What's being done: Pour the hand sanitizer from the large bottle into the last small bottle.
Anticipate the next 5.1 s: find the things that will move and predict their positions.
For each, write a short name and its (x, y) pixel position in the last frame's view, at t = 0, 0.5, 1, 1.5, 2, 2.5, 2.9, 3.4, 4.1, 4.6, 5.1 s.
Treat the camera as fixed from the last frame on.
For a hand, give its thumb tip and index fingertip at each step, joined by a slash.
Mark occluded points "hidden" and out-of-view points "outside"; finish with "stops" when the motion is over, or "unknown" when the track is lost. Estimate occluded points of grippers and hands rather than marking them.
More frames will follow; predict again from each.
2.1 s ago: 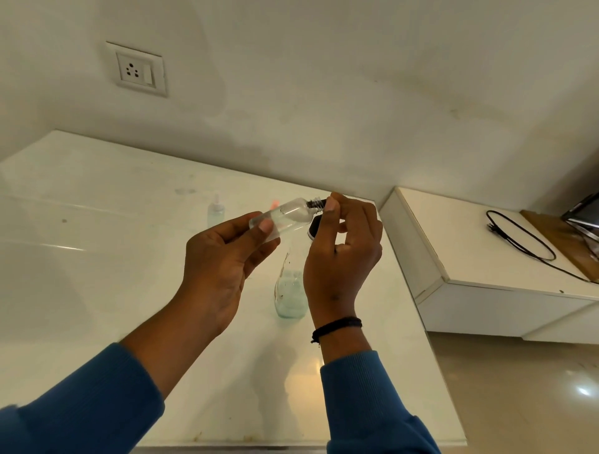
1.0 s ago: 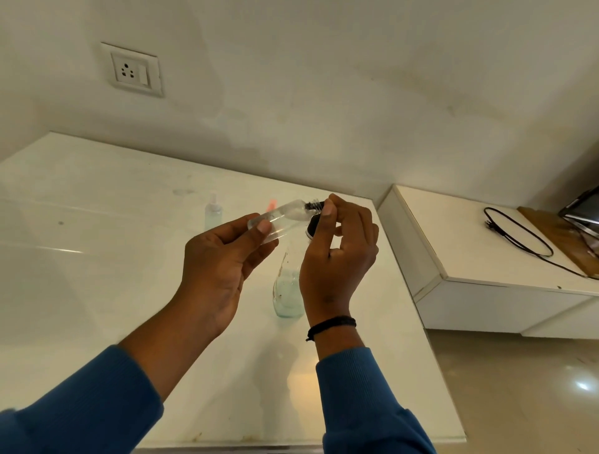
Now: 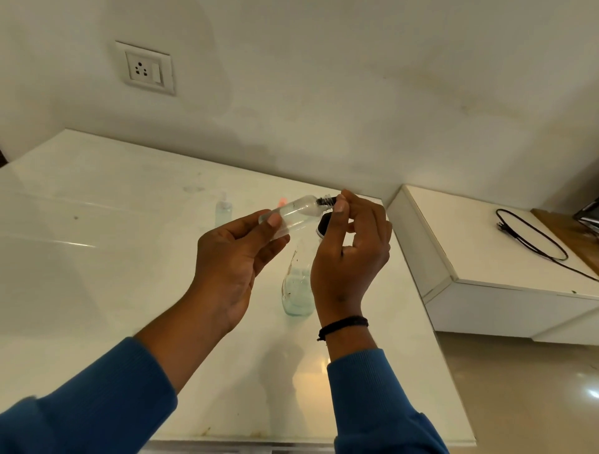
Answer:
left hand: (274, 219)/(275, 213) (274, 220)/(276, 213) (274, 220)/(272, 209) (275, 220)/(272, 205) (275, 223)/(272, 207) (276, 219)/(271, 207) (275, 222)/(270, 208) (276, 222)/(271, 208) (280, 227)/(273, 208) (279, 228)/(272, 212) (274, 233)/(272, 218)

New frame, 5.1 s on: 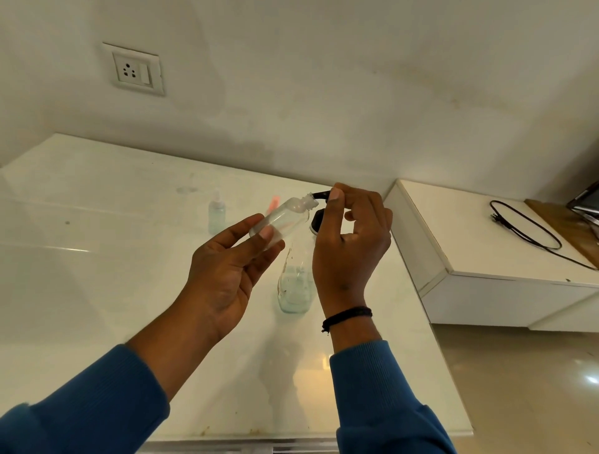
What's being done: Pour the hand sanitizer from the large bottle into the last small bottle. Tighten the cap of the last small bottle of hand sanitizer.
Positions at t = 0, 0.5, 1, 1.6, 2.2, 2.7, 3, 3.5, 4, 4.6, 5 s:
small clear bottle: (282, 218) (277, 218) (271, 213) (275, 203) (268, 201) (253, 203) (233, 198) (229, 197) (235, 203) (233, 202) (186, 182)
pink pump cap with tube: hidden hidden hidden hidden (195, 320) (195, 320) (195, 320) (195, 320) (187, 328) (201, 282) (214, 240)
left hand: (265, 232)/(263, 217) (258, 232)/(264, 219) (254, 223)/(261, 213) (257, 220)/(260, 204) (273, 222)/(256, 196) (265, 219)/(244, 191) (251, 219)/(228, 181) (248, 214)/(222, 169) (253, 220)/(229, 174) (250, 221)/(226, 176) (208, 206)/(180, 149)
right hand: (343, 196)/(332, 197) (328, 196)/(332, 196) (303, 172)/(316, 180) (273, 182)/(296, 190) (264, 186)/(287, 186) (243, 194)/(271, 190) (249, 247)/(243, 252) (213, 326)/(180, 304) (210, 329)/(185, 312) (223, 311)/(202, 289) (222, 254)/(219, 220)

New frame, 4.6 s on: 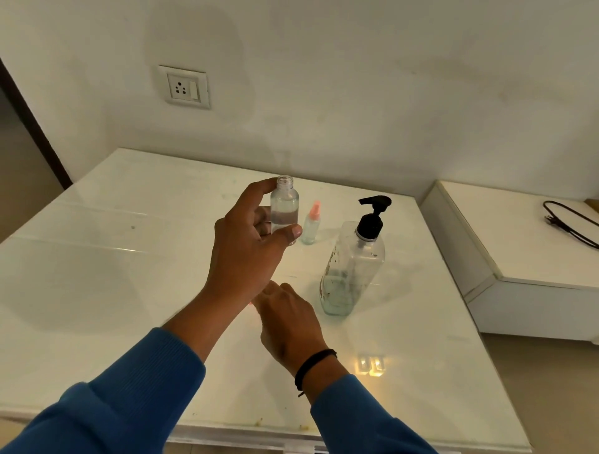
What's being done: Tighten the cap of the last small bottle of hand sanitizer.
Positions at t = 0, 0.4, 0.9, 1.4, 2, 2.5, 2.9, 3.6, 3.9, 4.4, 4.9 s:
small clear bottle: (285, 208) (247, 191) (253, 39) hidden hidden hidden hidden hidden hidden hidden hidden
pink pump cap with tube: (262, 282) (277, 244) hidden hidden hidden hidden hidden hidden hidden hidden hidden
left hand: (301, 226)/(278, 183) (266, 212)/(242, 161) (296, 97)/outside unknown
right hand: (271, 309)/(252, 288) (274, 256)/(271, 225) outside unknown

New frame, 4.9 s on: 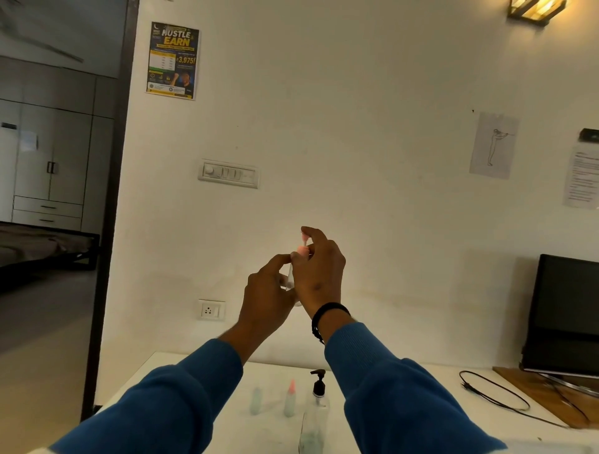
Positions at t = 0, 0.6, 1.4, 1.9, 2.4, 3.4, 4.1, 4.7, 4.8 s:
small clear bottle: (292, 281) (293, 282) (296, 285) (296, 284) (298, 282) (299, 285) (299, 288) (299, 294) (299, 294)
pink pump cap with tube: (303, 249) (308, 250) (311, 252) (309, 253) (310, 252) (314, 253) (313, 255) (311, 261) (312, 262)
left hand: (302, 286)/(294, 259) (307, 286)/(299, 261) (307, 288)/(301, 261) (309, 290)/(299, 262) (311, 290)/(301, 260) (307, 287)/(305, 261) (311, 289)/(306, 265) (312, 294)/(305, 269) (313, 295)/(307, 271)
right hand: (303, 251)/(305, 226) (303, 250)/(309, 228) (307, 251)/(312, 229) (306, 254)/(310, 232) (308, 250)/(315, 230) (310, 254)/(322, 228) (313, 253)/(318, 232) (308, 261)/(310, 241) (309, 261)/(314, 237)

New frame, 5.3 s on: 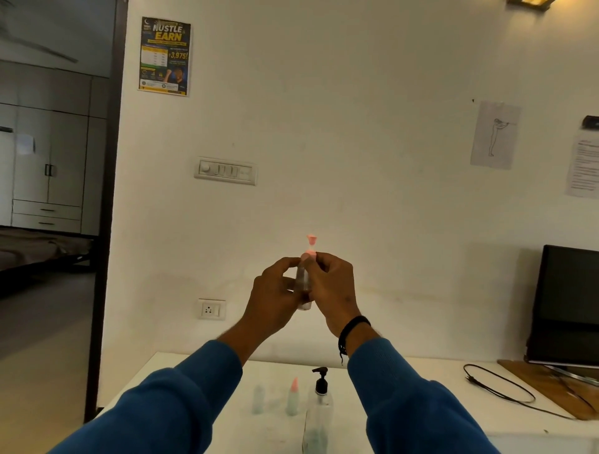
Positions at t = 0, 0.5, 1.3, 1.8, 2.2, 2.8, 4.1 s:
small clear bottle: (303, 284) (305, 288) (309, 292) (295, 293) (285, 310) (251, 384) (225, 397)
pink pump cap with tube: (311, 252) (318, 254) (312, 255) (300, 261) (288, 282) (254, 362) (229, 379)
left hand: (314, 294)/(305, 263) (311, 288)/(308, 265) (313, 296)/(310, 282) (299, 297)/(299, 284) (289, 311)/(292, 300) (255, 374)/(253, 369) (229, 388)/(229, 385)
right hand: (307, 252)/(301, 260) (314, 253)/(304, 267) (309, 256)/(302, 269) (298, 263)/(292, 274) (285, 284)/(285, 283) (251, 364)/(251, 367) (226, 382)/(228, 384)

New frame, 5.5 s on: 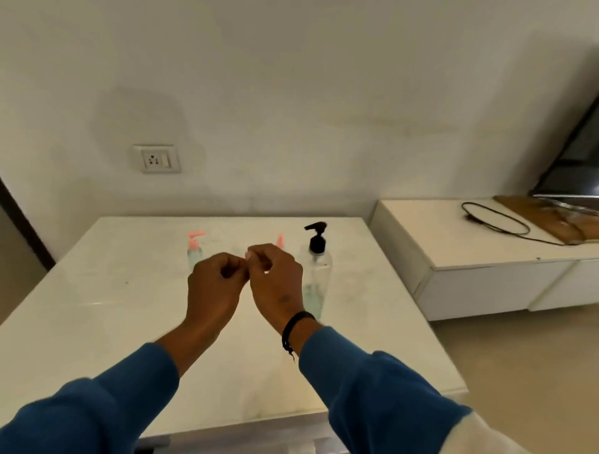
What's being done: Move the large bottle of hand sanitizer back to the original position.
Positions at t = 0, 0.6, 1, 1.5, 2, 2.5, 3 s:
large sanitizer bottle with black pump: (314, 275) (314, 275) (315, 274) (325, 256) (328, 240) stops
left hand: (246, 264)/(250, 269) (307, 292)/(291, 273) (317, 300)/(293, 270) (315, 278)/(320, 265) (314, 254)/(325, 248) (314, 256)/(316, 250) (313, 256)/(315, 250)
right hand: (252, 254)/(247, 253) (328, 267)/(337, 265) (309, 268)/(331, 257) (315, 263)/(331, 254) (318, 248)/(332, 242) stops

